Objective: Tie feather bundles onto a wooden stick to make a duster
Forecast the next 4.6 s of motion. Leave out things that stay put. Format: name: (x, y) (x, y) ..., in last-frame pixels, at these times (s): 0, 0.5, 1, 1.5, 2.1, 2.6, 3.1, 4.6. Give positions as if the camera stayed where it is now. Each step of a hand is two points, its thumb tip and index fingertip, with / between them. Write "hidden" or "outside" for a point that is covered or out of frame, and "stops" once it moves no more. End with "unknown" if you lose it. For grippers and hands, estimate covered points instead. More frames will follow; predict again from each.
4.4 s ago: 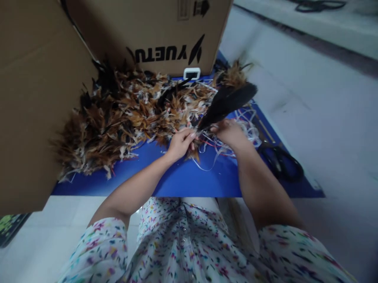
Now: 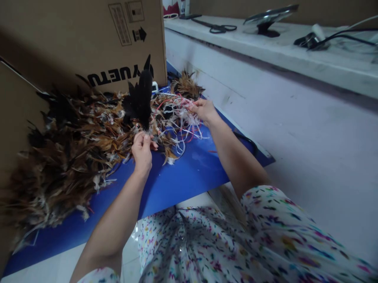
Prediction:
black feather bundle: hidden hidden (146, 102) (148, 102) (149, 102) (150, 102) (152, 103) (154, 108)
tangle of white and red strings: (186, 118) (187, 122) (189, 126) (191, 133) (190, 134) (194, 137) stops
short white string: hidden hidden hidden hidden hidden (191, 117) (186, 122) (170, 138)
right hand: (188, 107)/(189, 109) (189, 110)/(191, 111) (194, 111)/(192, 107) (192, 130)/(185, 132) (190, 125)/(188, 127) (189, 118)/(192, 119) (182, 121)/(186, 118) (171, 142)/(170, 132)

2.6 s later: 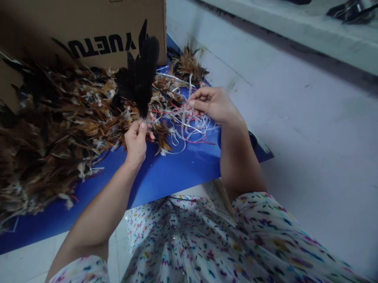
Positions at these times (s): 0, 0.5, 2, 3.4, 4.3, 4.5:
black feather bundle: (141, 79) (143, 80) (145, 87) (162, 92) (189, 104) (164, 86)
short white string: (190, 102) (183, 107) (163, 125) (160, 127) (158, 125) (158, 128)
left hand: (147, 121)/(147, 127) (151, 122)/(151, 131) (158, 122)/(156, 133) (153, 124)/(154, 132) (161, 128)/(160, 138) (156, 126)/(157, 133)
right hand: (187, 103)/(190, 104) (178, 105)/(184, 103) (164, 130)/(164, 118) (166, 124)/(164, 128) (160, 126)/(164, 124) (154, 131)/(162, 128)

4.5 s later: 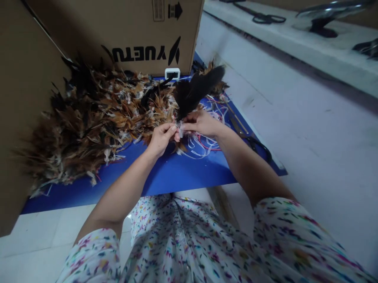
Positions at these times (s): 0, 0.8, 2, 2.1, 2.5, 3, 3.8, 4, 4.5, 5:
black feather bundle: (194, 93) (192, 95) (192, 100) (190, 99) (176, 92) (186, 96) (181, 93) (182, 93) (187, 94) (175, 93)
short white string: (180, 128) (181, 130) (197, 113) (200, 111) (194, 111) (174, 127) (180, 123) (180, 122) (182, 124) (189, 114)
left hand: (181, 125)/(178, 133) (180, 125)/(178, 131) (175, 125)/(174, 131) (176, 124)/(174, 131) (175, 121)/(172, 128) (180, 122)/(176, 131) (179, 122)/(176, 130) (178, 123)/(177, 130) (185, 126)/(180, 133) (178, 129)/(173, 135)
right hand: (177, 130)/(183, 129) (181, 140)/(184, 137) (203, 105)/(205, 110) (208, 101)/(209, 106) (210, 103)/(212, 105) (173, 126)/(177, 128) (182, 118)/(188, 119) (184, 116)/(191, 118) (182, 121)/(188, 119) (202, 97)/(207, 102)

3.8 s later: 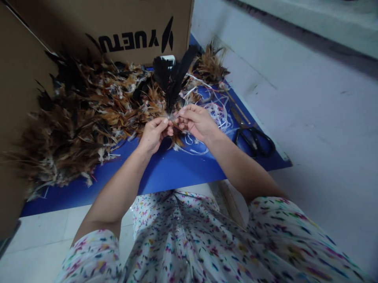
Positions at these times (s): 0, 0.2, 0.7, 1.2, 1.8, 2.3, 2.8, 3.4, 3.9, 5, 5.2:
black feather bundle: (173, 83) (174, 83) (179, 83) (165, 83) (145, 89) (150, 101) (171, 113) (165, 126) (165, 128) (169, 128) (171, 127)
short white string: (174, 117) (174, 116) (176, 118) (184, 106) (167, 120) (163, 137) (153, 140) (153, 151) (152, 152) (154, 152) (154, 149)
left hand: (173, 116)/(171, 125) (172, 117)/(171, 125) (179, 120)/(175, 128) (171, 124)/(166, 131) (162, 128)/(160, 134) (159, 134)/(159, 140) (156, 143)/(159, 150) (149, 149)/(152, 157) (154, 150)/(149, 153) (156, 151)/(154, 150) (158, 147)/(153, 146)
right hand: (175, 111)/(183, 112) (178, 108)/(186, 111) (176, 115)/(182, 112) (196, 86)/(202, 92) (173, 112)/(176, 111) (164, 135)/(166, 134) (157, 142)/(153, 145) (156, 148)/(156, 151) (155, 149)/(154, 151) (157, 148)/(157, 147) (158, 145)/(158, 145)

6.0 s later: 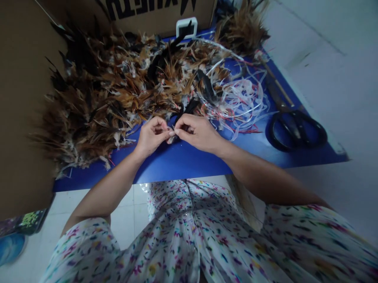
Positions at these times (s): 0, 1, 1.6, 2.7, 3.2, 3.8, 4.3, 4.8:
black feather bundle: (187, 110) (184, 113) (189, 109) (187, 110) (184, 111) (191, 109) (194, 110) (197, 110)
left hand: (180, 137)/(165, 130) (179, 134)/(173, 133) (179, 135)/(171, 133) (176, 133)/(168, 131) (177, 138)/(165, 132) (168, 132)/(164, 131) (170, 130)/(166, 129) (172, 130)/(166, 128)
right hand: (176, 131)/(178, 133) (179, 132)/(173, 125) (176, 129)/(177, 132) (176, 132)/(176, 135) (179, 136)/(169, 132) (178, 132)/(173, 131) (177, 129)/(170, 130) (173, 129)/(170, 130)

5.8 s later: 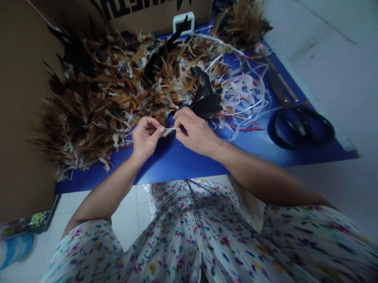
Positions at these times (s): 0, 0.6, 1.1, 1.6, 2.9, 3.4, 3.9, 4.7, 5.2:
black feather bundle: (203, 108) (202, 104) (199, 99) (154, 76) (119, 109) (118, 105) (95, 100) (57, 97) (72, 102)
short white string: (170, 130) (172, 129) (172, 131) (151, 118) (137, 138) (141, 135) (119, 138) (66, 131) (84, 134)
left hand: (169, 128)/(157, 126) (170, 127)/(166, 125) (176, 131)/(173, 135) (154, 121)/(150, 122) (138, 134)/(134, 142) (147, 133)/(140, 141) (126, 138)/(121, 143) (68, 136)/(65, 135) (62, 136)/(61, 134)
right hand: (179, 129)/(177, 131) (179, 126)/(176, 128) (175, 127)/(172, 130) (179, 125)/(171, 127) (171, 128)/(170, 135) (175, 127)/(179, 133) (174, 128)/(177, 133) (178, 124)/(171, 118) (177, 123)/(172, 120)

